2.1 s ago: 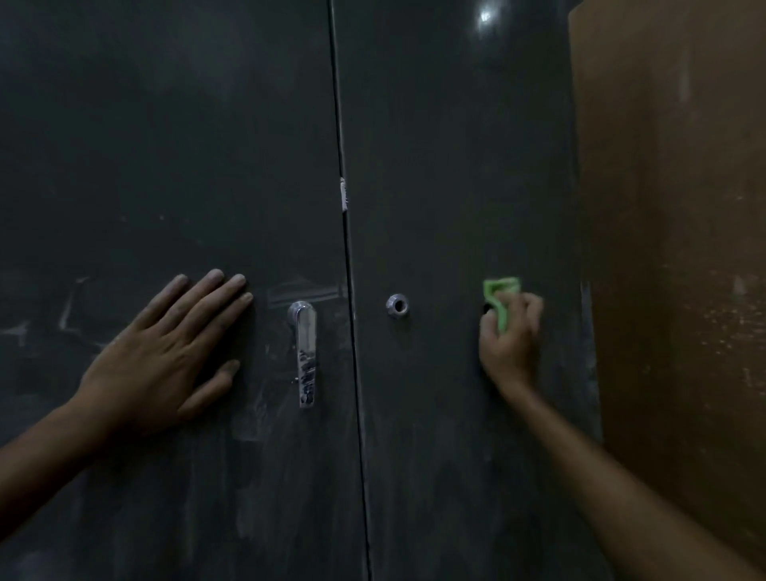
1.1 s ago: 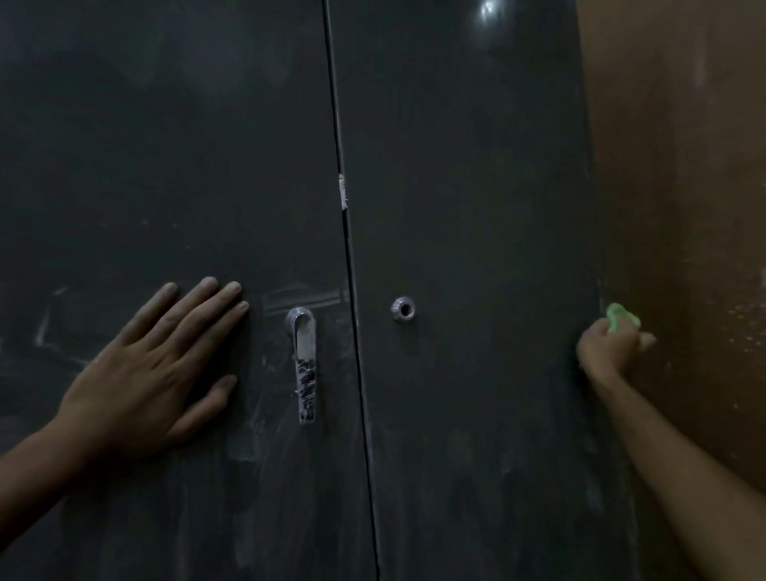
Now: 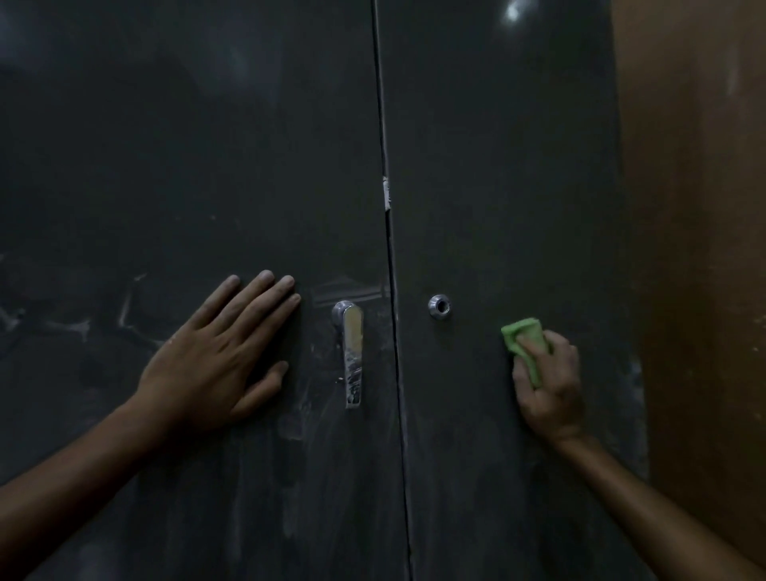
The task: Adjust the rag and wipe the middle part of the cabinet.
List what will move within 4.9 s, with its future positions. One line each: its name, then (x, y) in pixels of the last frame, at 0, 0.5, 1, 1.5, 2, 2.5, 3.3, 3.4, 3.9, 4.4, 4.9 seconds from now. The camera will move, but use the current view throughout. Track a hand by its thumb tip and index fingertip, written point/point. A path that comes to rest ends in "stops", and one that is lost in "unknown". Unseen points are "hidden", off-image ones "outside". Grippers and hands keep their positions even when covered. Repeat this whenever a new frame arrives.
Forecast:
green rag with black trim: (524, 340) (433, 358) (456, 362) (476, 362) (477, 408) (546, 392) (624, 389) (650, 393) (609, 390) (577, 391) (484, 463)
left hand: (281, 358)/(287, 288) (284, 358)/(288, 288) (284, 357)/(287, 287) (284, 358)/(288, 287) (284, 360)/(290, 291) (389, 357)/(375, 291) (386, 361)/(363, 286) stops
right hand: (517, 357)/(518, 335) (435, 385)/(425, 358) (452, 386)/(450, 362) (464, 388)/(472, 364) (478, 431)/(479, 402) (536, 417)/(540, 393) (614, 403)/(617, 393) (647, 399)/(649, 393) (595, 399)/(602, 391) (563, 405)/(572, 396) (481, 490)/(487, 460)

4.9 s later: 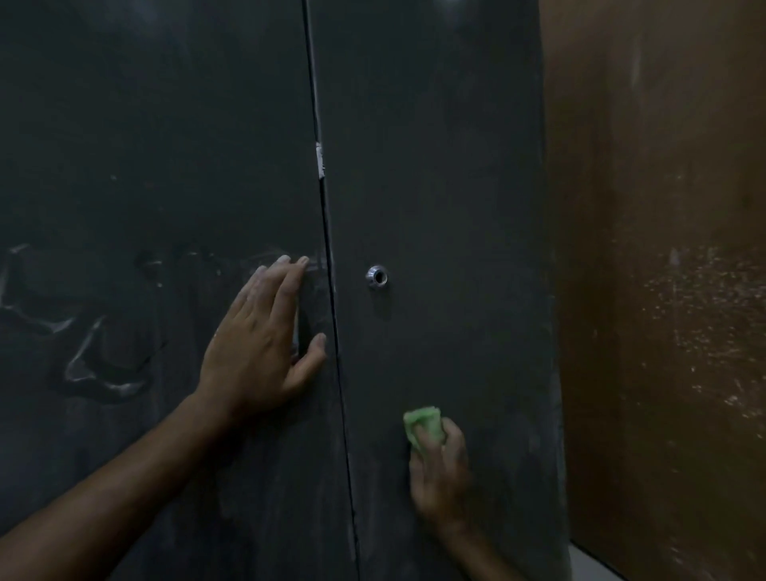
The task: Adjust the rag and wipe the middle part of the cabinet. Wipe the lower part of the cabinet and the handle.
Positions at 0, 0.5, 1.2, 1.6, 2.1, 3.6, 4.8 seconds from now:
green rag with black trim: (423, 424) (404, 456) (500, 356) (507, 378) (417, 429) outside outside
left hand: (322, 330)/(298, 257) (322, 331)/(296, 258) (324, 330)/(296, 255) (321, 331)/(296, 257) (393, 433)/(369, 367) (268, 539)/(287, 533) outside
right hand: (420, 449)/(425, 421) (401, 479)/(399, 450) (485, 369)/(498, 362) (498, 385)/(503, 373) (429, 406)/(424, 407) (265, 523)/(262, 551) outside

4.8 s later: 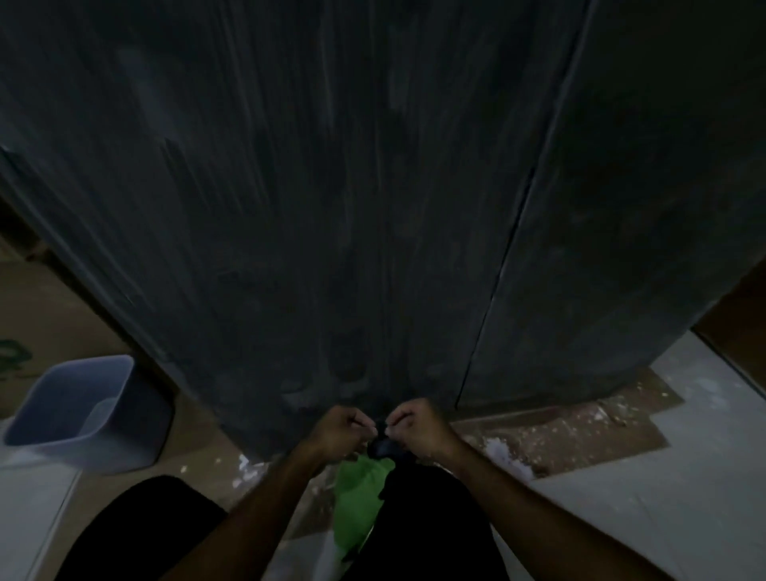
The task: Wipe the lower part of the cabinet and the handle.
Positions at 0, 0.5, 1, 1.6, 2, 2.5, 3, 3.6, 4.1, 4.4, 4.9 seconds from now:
green rag with black trim: (363, 491) (362, 487) (361, 484) (357, 429) (391, 373) (405, 303) (498, 196) (502, 160) (547, 104) (652, 31) (700, 3)

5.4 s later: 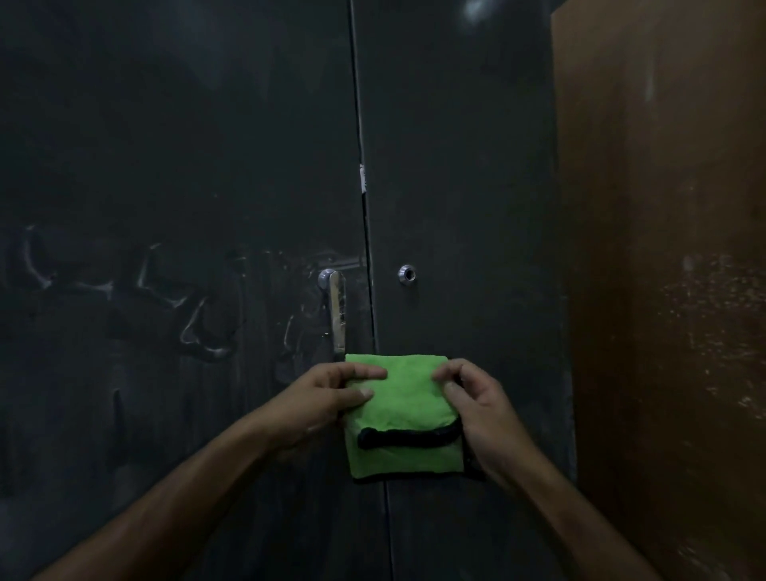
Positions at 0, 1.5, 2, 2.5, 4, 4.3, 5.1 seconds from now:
green rag with black trim: (405, 413) (400, 315) (407, 327) (499, 326) (534, 362) (553, 357) (418, 309)
left hand: (375, 399)/(389, 380) (346, 290)/(339, 271) (345, 290)/(337, 271) (367, 304)/(357, 269) (367, 314)/(360, 271) (368, 313)/(359, 272) (360, 305)/(358, 265)
right hand: (435, 384)/(429, 382) (414, 339)/(412, 300) (415, 356)/(413, 325) (493, 337)/(509, 320) (522, 374)/(536, 365) (540, 364)/(552, 360) (418, 327)/(424, 297)

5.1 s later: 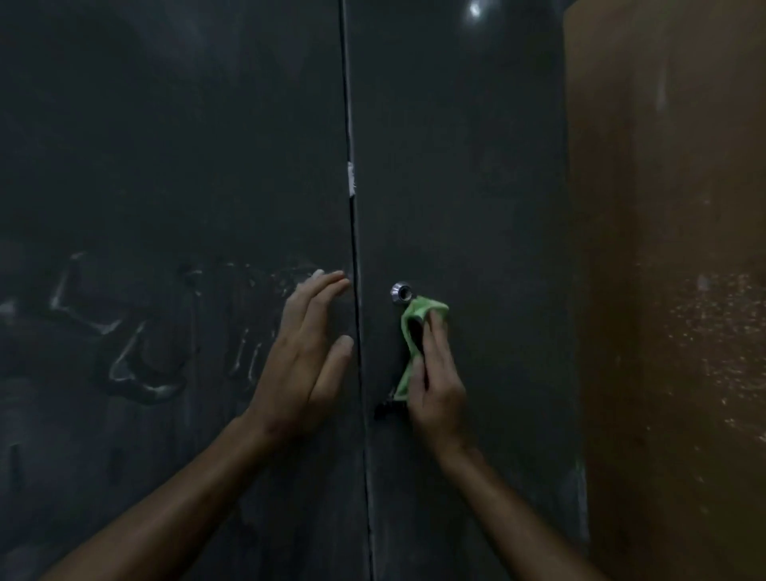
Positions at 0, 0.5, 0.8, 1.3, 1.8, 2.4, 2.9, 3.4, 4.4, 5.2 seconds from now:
green rag with black trim: (416, 335) (322, 331) (317, 315) (327, 280) (324, 324) (296, 309) (359, 315) (308, 420) (359, 416) (483, 450)
left hand: (346, 334)/(345, 284) (242, 306)/(321, 328) (244, 303)/(320, 329) (221, 299)/(321, 329) (236, 294)/(330, 334) (241, 325)/(254, 345) (233, 389)/(242, 342) (226, 415)/(236, 359) (225, 443)/(230, 371) (384, 524)/(396, 468)
right hand: (416, 357)/(424, 321) (323, 362)/(335, 316) (317, 348)/(326, 300) (330, 321)/(329, 284) (315, 360)/(312, 335) (291, 377)/(303, 356) (333, 366)/(337, 332) (303, 477)/(303, 430) (347, 466)/(352, 411) (468, 459)/(494, 445)

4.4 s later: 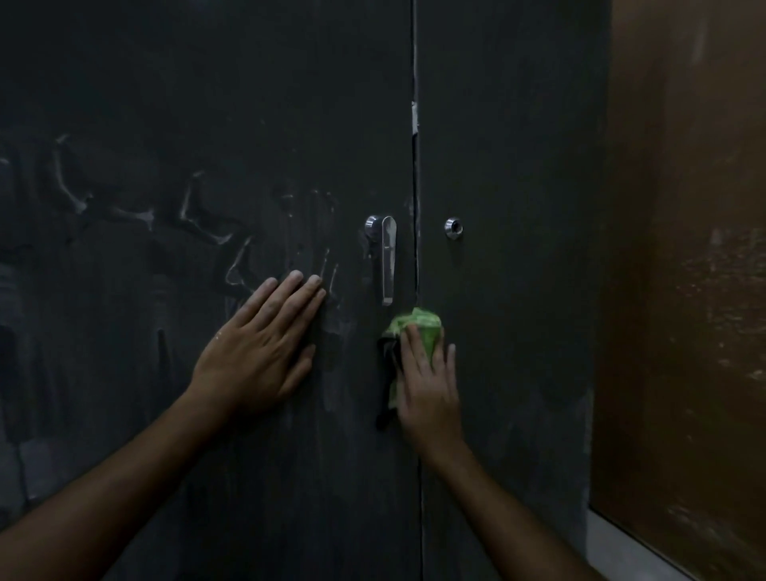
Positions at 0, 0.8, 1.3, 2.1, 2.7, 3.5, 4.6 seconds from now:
green rag with black trim: (413, 333) (510, 370) (516, 371) (552, 403) (580, 396) (566, 417) (532, 434)
left hand: (311, 344)/(311, 286) (435, 417)/(442, 377) (440, 415)/(444, 366) (441, 419)/(448, 367) (441, 423)/(449, 370) (441, 422)/(447, 369) (453, 473)/(446, 428)
right hand: (403, 373)/(407, 328) (498, 377)/(520, 368) (500, 389)/(523, 367) (540, 415)/(560, 400) (576, 403)/(591, 397) (558, 427)/(574, 420) (517, 451)/(540, 427)

